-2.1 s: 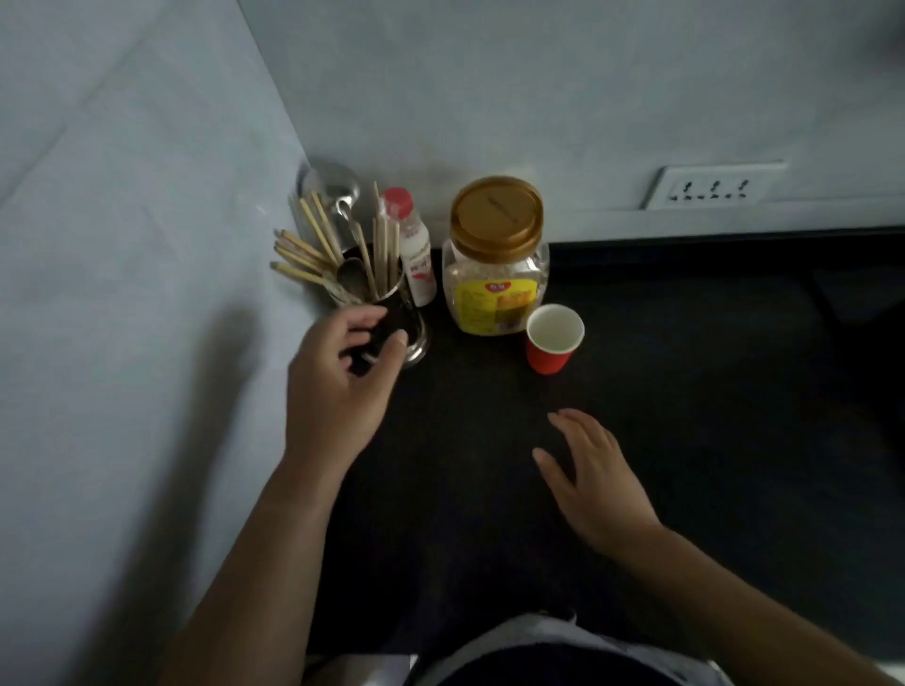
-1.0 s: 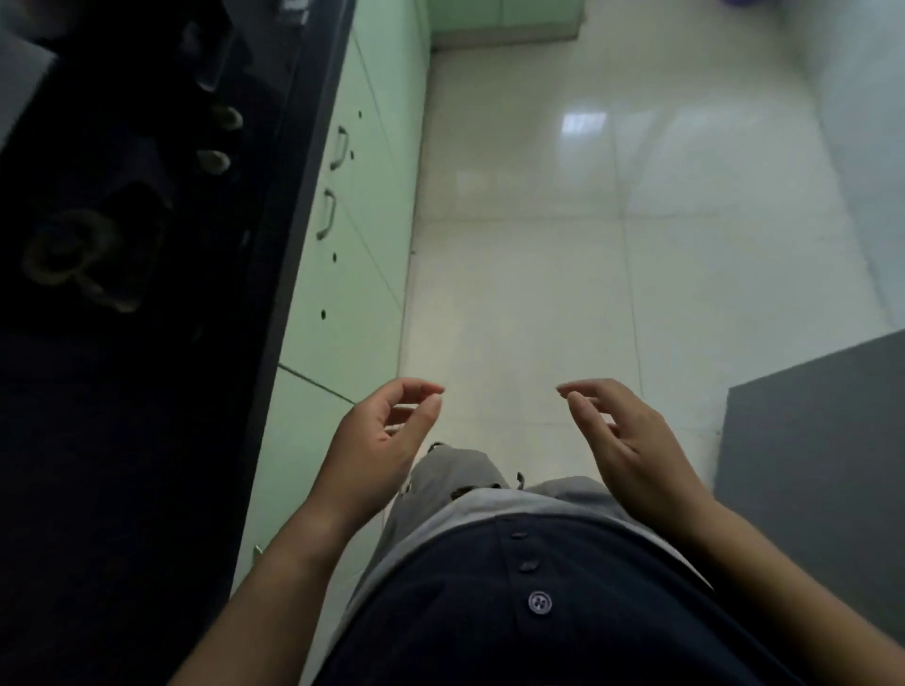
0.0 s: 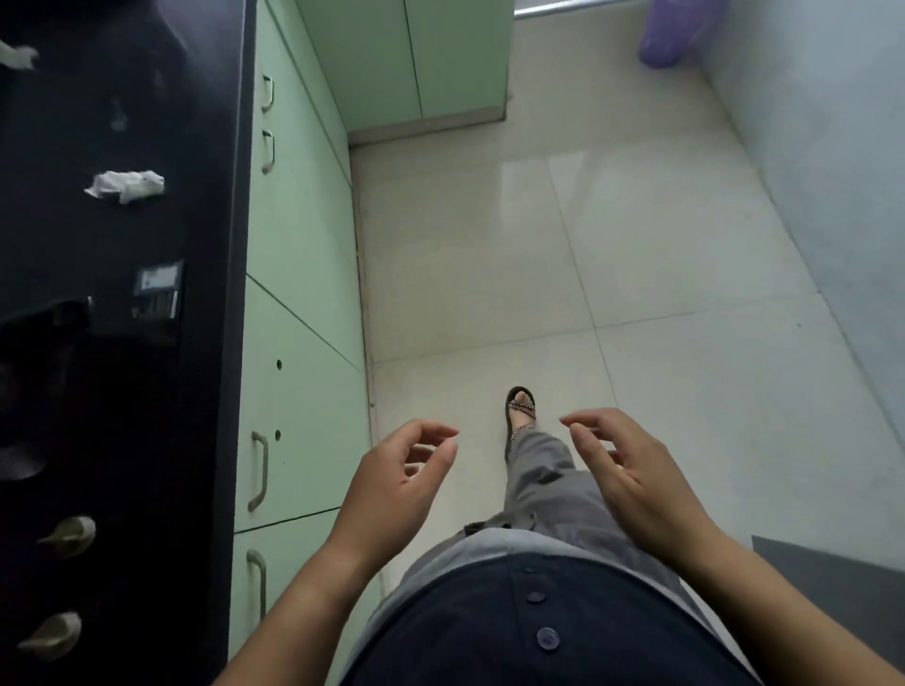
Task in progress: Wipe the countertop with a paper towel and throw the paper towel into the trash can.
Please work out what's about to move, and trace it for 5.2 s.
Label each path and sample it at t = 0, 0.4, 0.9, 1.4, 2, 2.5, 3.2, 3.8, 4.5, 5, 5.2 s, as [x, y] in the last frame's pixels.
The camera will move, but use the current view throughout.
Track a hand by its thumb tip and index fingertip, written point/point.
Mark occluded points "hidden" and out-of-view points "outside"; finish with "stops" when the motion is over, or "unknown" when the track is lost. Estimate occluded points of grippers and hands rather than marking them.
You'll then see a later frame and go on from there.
small white paper towel: [16, 57] [16, 57] [16, 57] [16, 57] [16, 57] [7, 57] [35, 51] [49, 93] [85, 175] hidden hidden
crumpled white paper towel: [126, 185] [126, 185] [126, 185] [126, 185] [126, 185] [126, 185] [126, 185] [126, 185] [140, 200] [169, 207] [151, 190]
left hand: [453, 440]/[460, 439] [462, 154]/[465, 155] [309, 66]/[312, 64] [140, 38]/[139, 32] [32, 83]/[25, 96] [47, 112]/[19, 124] [47, 111]/[20, 123] [93, 169]/[80, 188] [159, 215]/[124, 232] [169, 222]/[136, 236] [169, 221]/[136, 236]
right hand: [576, 428]/[558, 425] [540, 114]/[525, 143] outside/[369, 16] outside outside/[23, 4] [13, 60]/outside [36, 51]/[27, 56] [49, 95]/[46, 101] [132, 190]/[80, 190] [149, 190]/[131, 199] [126, 174]/[123, 182]

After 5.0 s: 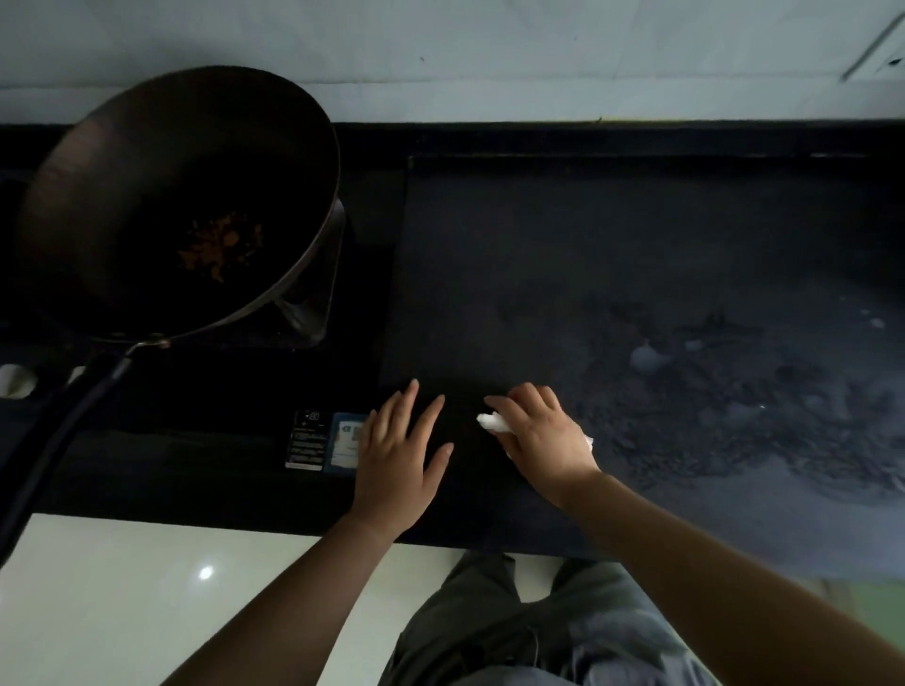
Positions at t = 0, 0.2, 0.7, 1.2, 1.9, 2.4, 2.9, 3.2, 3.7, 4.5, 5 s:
crumpled white paper towel: [499, 424] [508, 416] [636, 577] outside outside hidden hidden hidden hidden outside outside
left hand: [446, 446]/[437, 400] [448, 446]/[437, 400] [555, 560]/[555, 512] outside unknown
right hand: [492, 428]/[490, 396] [490, 420]/[499, 400] [653, 555]/[656, 567] outside unknown

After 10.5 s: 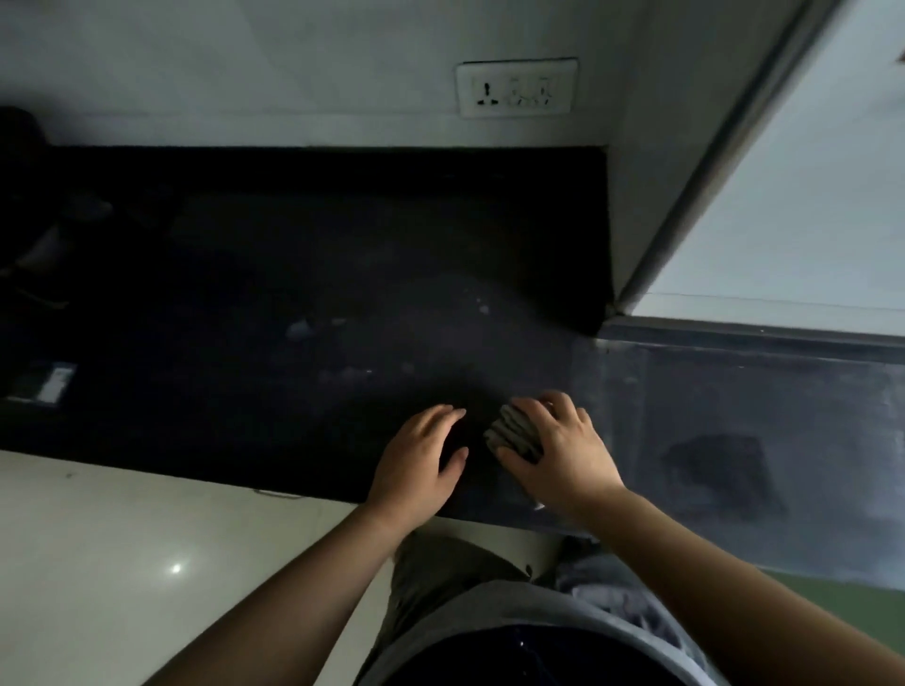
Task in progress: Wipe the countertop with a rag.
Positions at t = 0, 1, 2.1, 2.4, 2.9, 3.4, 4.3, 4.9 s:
gray rag: [520, 436] [323, 362] [311, 299] [298, 354] [326, 334] [427, 341] [488, 317] [451, 320]
left hand: [466, 445]/[462, 404] [249, 388]/[246, 351] [250, 388]/[248, 356] [247, 389]/[246, 356] [249, 389]/[246, 355] [338, 399]/[339, 362] [423, 345]/[420, 308] [361, 335]/[359, 304]
right hand: [497, 449]/[512, 394] [306, 379]/[322, 351] [296, 304]/[315, 284] [286, 373]/[297, 345] [311, 347]/[327, 327] [411, 354]/[425, 331] [477, 332]/[485, 309] [440, 333]/[452, 313]

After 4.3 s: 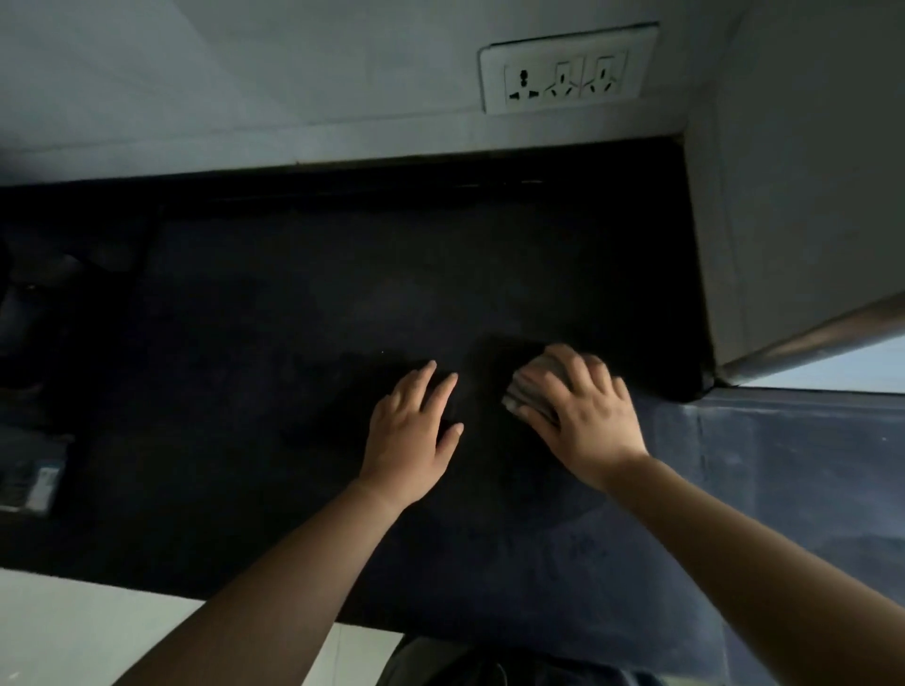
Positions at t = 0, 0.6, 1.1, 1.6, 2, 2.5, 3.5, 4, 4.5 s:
gray rag: [539, 386] [493, 391] [367, 409] [336, 405] [401, 453] [365, 502] [303, 461] [418, 485] [666, 569]
left hand: [459, 422]/[450, 372] [382, 417]/[375, 373] [276, 449]/[269, 404] [264, 484]/[265, 434] [268, 528]/[267, 475] [257, 548]/[253, 495] [227, 543]/[208, 495] [285, 577]/[266, 526] [550, 615]/[538, 545]
right hand: [526, 407]/[533, 371] [480, 407]/[491, 379] [353, 430]/[359, 393] [317, 417]/[331, 387] [381, 461]/[403, 430] [350, 525]/[363, 488] [288, 475]/[300, 442] [403, 504]/[414, 470] [656, 554]/[658, 518]

